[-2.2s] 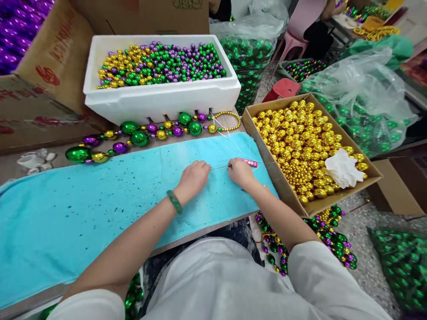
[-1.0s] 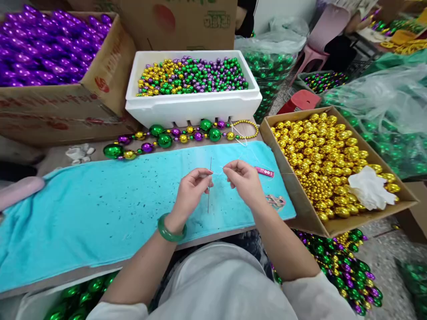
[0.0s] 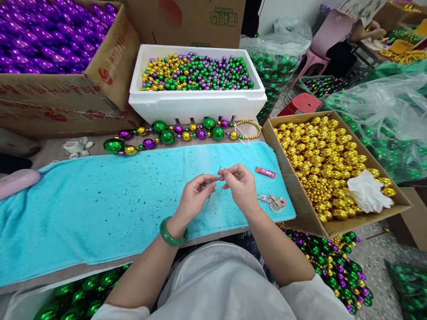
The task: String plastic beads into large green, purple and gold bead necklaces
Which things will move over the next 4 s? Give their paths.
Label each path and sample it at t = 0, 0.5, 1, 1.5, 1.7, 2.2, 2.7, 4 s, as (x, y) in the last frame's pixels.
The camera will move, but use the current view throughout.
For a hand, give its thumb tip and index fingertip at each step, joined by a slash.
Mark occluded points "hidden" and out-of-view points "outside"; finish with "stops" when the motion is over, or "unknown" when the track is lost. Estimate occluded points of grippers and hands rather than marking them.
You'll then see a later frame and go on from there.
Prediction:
thin white thread: (222, 173) (222, 174) (221, 174) (221, 175) (221, 175) (221, 176) (221, 176) (272, 147)
left hand: (217, 184)/(217, 180) (215, 184)/(217, 180) (215, 184)/(216, 180) (216, 184)/(217, 181) (216, 184)/(218, 181) (215, 184)/(218, 181) (215, 184)/(219, 181) (220, 161)/(227, 149)

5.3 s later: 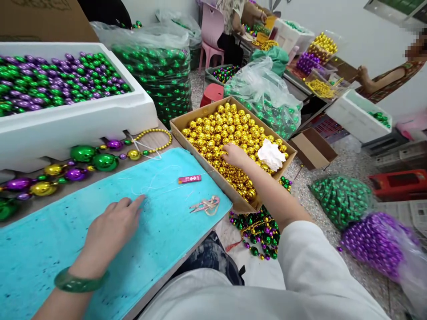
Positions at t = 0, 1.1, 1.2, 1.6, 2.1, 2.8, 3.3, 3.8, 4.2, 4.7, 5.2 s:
handful of medium gold beads: hidden hidden hidden (215, 148) (173, 147) outside outside outside stops
left hand: (137, 209)/(143, 199) (205, 152)/(206, 143) (207, 149)/(207, 142) (214, 146)/(218, 143) (184, 145)/(183, 138) outside outside unknown
right hand: (222, 156)/(222, 153) (225, 141)/(226, 142) (226, 139)/(227, 141) (228, 140)/(229, 142) unknown

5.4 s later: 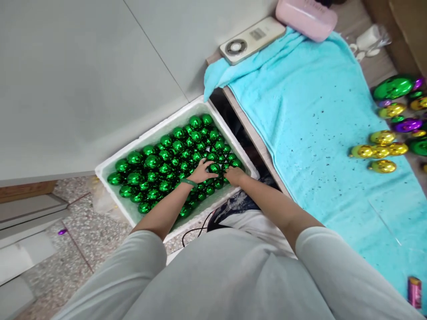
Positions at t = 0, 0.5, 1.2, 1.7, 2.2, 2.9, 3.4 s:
pair of large green beads: hidden (231, 161) (226, 174) (342, 136) (385, 137) stops
handful of three large green beads: (211, 169) (214, 159) (213, 146) (211, 154) (346, 120) (355, 135) (372, 131)
left hand: (218, 176)/(214, 164) (221, 167)/(216, 154) (220, 153)/(215, 142) (219, 153)/(219, 139) (354, 137)/(361, 112) (397, 110)/(378, 91) (374, 122)/(355, 102)
right hand: (229, 181)/(225, 178) (231, 181)/(227, 172) (220, 189)/(227, 177) (319, 161)/(328, 136) (385, 163)/(411, 134) (346, 171)/(375, 158) (356, 170)/(388, 159)

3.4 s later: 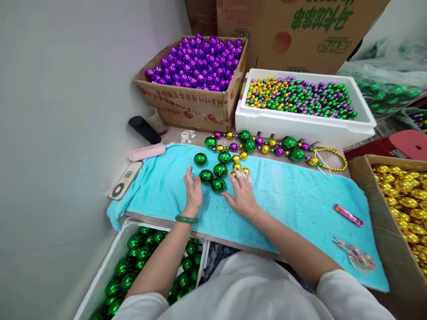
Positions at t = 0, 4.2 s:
left hand: (195, 178)/(192, 168) (214, 64)/(210, 70)

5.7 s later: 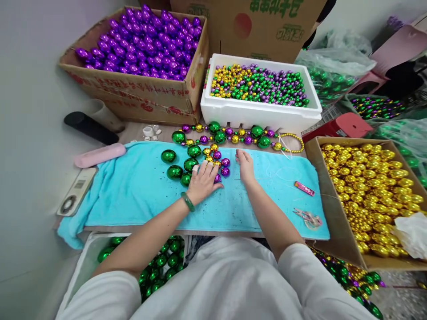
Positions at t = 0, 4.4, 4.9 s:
left hand: (222, 184)/(218, 164) (217, 205)/(216, 198) (218, 205)/(216, 197)
right hand: (240, 149)/(235, 151) (281, 105)/(283, 103) (279, 100)/(281, 99)

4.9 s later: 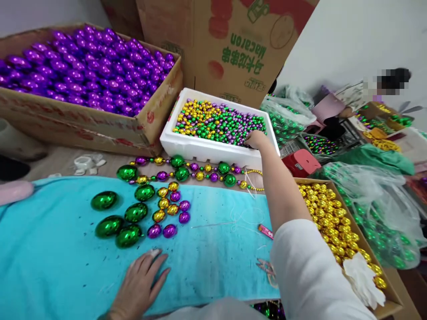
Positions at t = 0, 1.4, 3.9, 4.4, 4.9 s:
handful of small green beads: (247, 142) (206, 204) stops
handful of small purple beads: hidden hidden hidden (253, 130) (250, 139)
right hand: (244, 144)/(245, 142) (214, 210)/(209, 192) (237, 133)/(241, 136) (255, 119)/(248, 122) (254, 145)/(246, 130)

